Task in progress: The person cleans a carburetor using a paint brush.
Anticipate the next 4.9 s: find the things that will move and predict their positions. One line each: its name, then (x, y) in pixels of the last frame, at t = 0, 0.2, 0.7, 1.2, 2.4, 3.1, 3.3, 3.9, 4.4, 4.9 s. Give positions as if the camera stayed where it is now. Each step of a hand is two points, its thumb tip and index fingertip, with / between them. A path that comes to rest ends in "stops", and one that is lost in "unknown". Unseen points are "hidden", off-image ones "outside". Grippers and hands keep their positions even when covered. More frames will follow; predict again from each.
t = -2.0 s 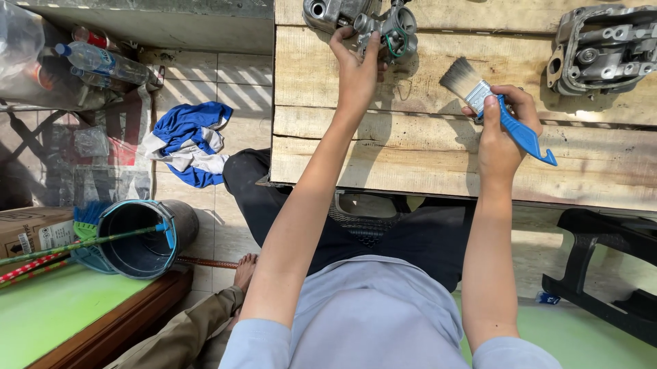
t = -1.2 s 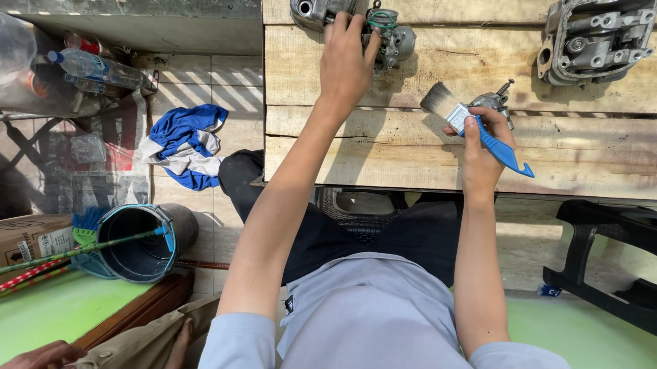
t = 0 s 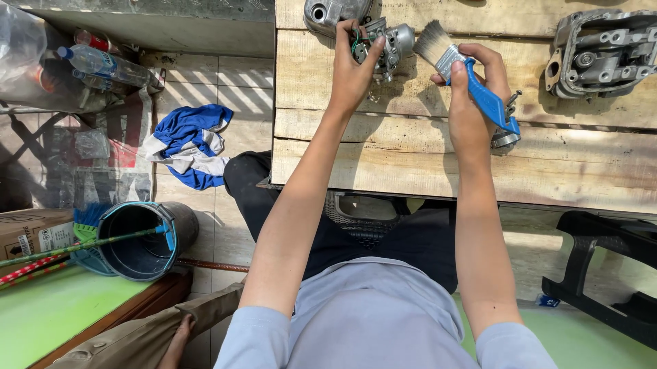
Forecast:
blue-handled paint brush: (465, 77) (461, 82) (461, 80) (435, 62) (476, 52) (480, 50) (459, 64) (465, 72) (426, 96) (408, 117)
left hand: (383, 40)/(364, 26) (385, 60)/(366, 32) (378, 53)/(373, 39) (384, 45)/(374, 28) (381, 42)/(377, 21) (379, 41)/(377, 20) (380, 40)/(376, 19) (381, 40)/(374, 19) (381, 37)/(372, 15) (383, 48)/(385, 38)
right hand: (458, 62)/(459, 48) (450, 68)/(452, 55) (453, 66)/(455, 52) (419, 51)/(427, 41) (459, 40)/(462, 29) (469, 33)/(469, 30) (445, 52)/(447, 50) (454, 58)/(451, 56) (418, 82)/(413, 83) (398, 105)/(391, 104)

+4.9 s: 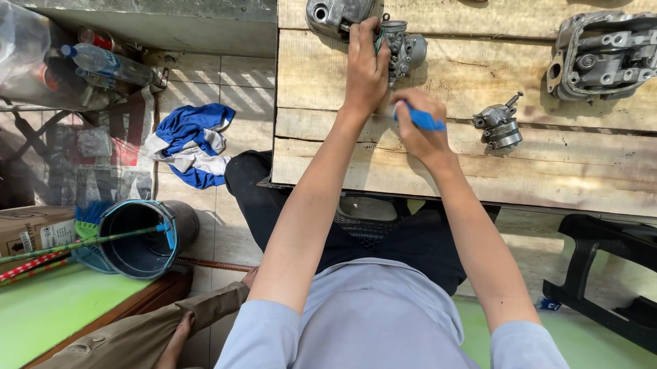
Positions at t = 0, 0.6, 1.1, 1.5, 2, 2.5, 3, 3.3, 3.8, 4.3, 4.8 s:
blue-handled paint brush: (411, 115) (426, 93) (427, 88) (431, 90) (426, 102) (429, 97) (415, 96) (414, 107) (418, 97) (398, 108) (395, 109)
left hand: (385, 46)/(387, 35) (387, 46)/(387, 32) (383, 46)/(378, 24) (381, 40)/(378, 19) (383, 38)/(378, 19) (382, 39)/(376, 21) (385, 41)/(379, 23) (382, 38)/(376, 22) (385, 42)/(381, 29) stops
right hand: (400, 103)/(393, 102) (422, 74)/(412, 74) (421, 71)/(410, 72) (431, 74)/(419, 74) (422, 85)/(411, 86) (428, 81)/(416, 81) (407, 76)/(397, 78) (408, 88)/(398, 90) (413, 85)/(403, 87) (387, 97)/(380, 103) (385, 98)/(381, 100)

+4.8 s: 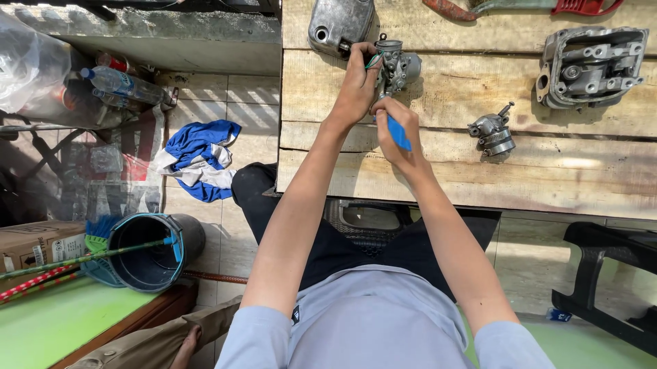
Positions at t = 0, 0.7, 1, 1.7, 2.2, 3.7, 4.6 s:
metal carburetor with green gasket: (394, 67) (394, 63) (394, 64) (394, 67) (394, 65) (394, 69) (392, 86)
blue-handled paint brush: (390, 121) (406, 107) (412, 110) (402, 128) (409, 115) (448, 125) (445, 35)
left hand: (378, 60)/(374, 50) (377, 61)/(372, 50) (378, 61)/(373, 52) (378, 60)/(372, 54) (377, 61)/(372, 55) (381, 67)/(373, 44) (376, 81)/(387, 56)
right hand: (380, 111)/(376, 113) (398, 94)/(389, 98) (407, 97)/(397, 101) (391, 118)/(382, 123) (403, 104)/(394, 109) (445, 114)/(432, 115) (440, 18)/(428, 36)

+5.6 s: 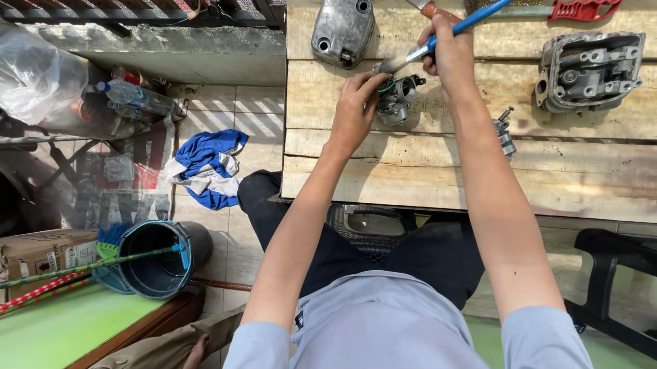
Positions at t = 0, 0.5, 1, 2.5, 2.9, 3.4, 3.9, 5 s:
metal carburetor with green gasket: (395, 97) (393, 95) (393, 97) (381, 100) (381, 101) (383, 102) (381, 104) (387, 102)
blue-handled paint brush: (439, 37) (444, 43) (446, 38) (427, 59) (395, 48) (367, 43) (349, 47) (363, 36)
left hand: (376, 94)/(386, 74) (374, 96)/(385, 77) (372, 99)/(384, 79) (359, 98)/(357, 82) (359, 100)/(355, 84) (362, 102)/(358, 84) stops
right hand: (440, 15)/(426, 43) (431, 23)/(418, 57) (453, 8)/(424, 45) (409, 46)/(410, 50) (392, 42)/(391, 55) (362, 51)/(371, 33) (354, 59)/(357, 43) (358, 46)/(373, 54)

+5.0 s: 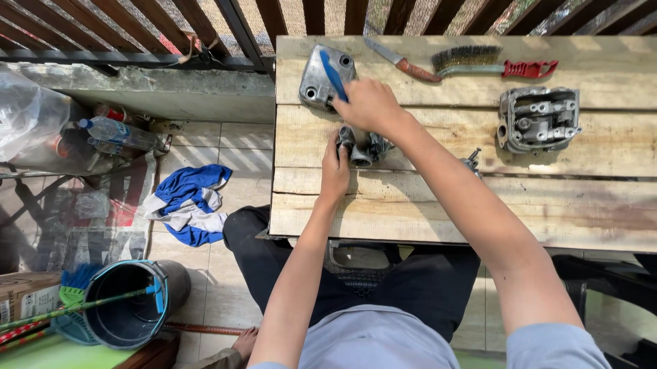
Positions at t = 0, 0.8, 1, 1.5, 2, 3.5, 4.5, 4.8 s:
blue-handled paint brush: (341, 90) (350, 82) (353, 81) (347, 82) (341, 90) (353, 87) (378, 99) (383, 92)
right hand: (337, 99)/(350, 105) (342, 84)/(358, 102) (347, 87)/(364, 99) (344, 89)/(357, 87) (335, 96)/(352, 96) (342, 86)/(358, 108) (370, 85)/(368, 105) (374, 80)/(372, 103)

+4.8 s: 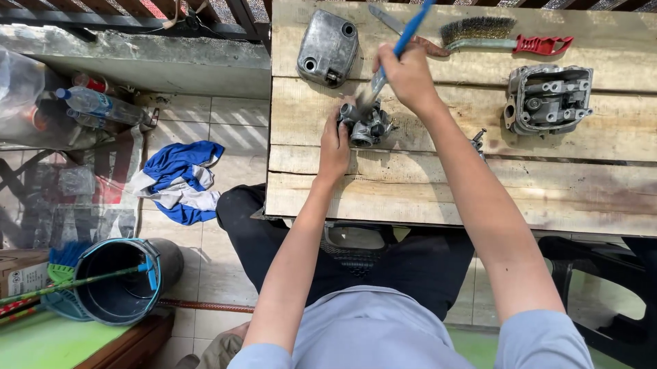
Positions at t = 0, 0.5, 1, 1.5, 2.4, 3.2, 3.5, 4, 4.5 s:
blue-handled paint brush: (391, 59) (349, 65) (374, 62) (379, 60) (385, 74) (426, 91) (420, 77) (446, 80) (456, 82)
left hand: (342, 122)/(340, 105) (341, 122)/(336, 106) (341, 121)/(342, 103) (342, 123)/(337, 105) (342, 123)/(338, 104) (340, 123)/(338, 106) (340, 123)/(340, 107) (357, 116)/(346, 111) (350, 117)/(353, 117)
right hand: (382, 44)/(378, 71) (333, 66)/(351, 80) (354, 81)/(359, 77) (360, 66)/(364, 76) (366, 71)/(366, 78) (415, 79)/(406, 90) (400, 76)/(393, 88) (433, 65)/(424, 77) (440, 67)/(429, 80)

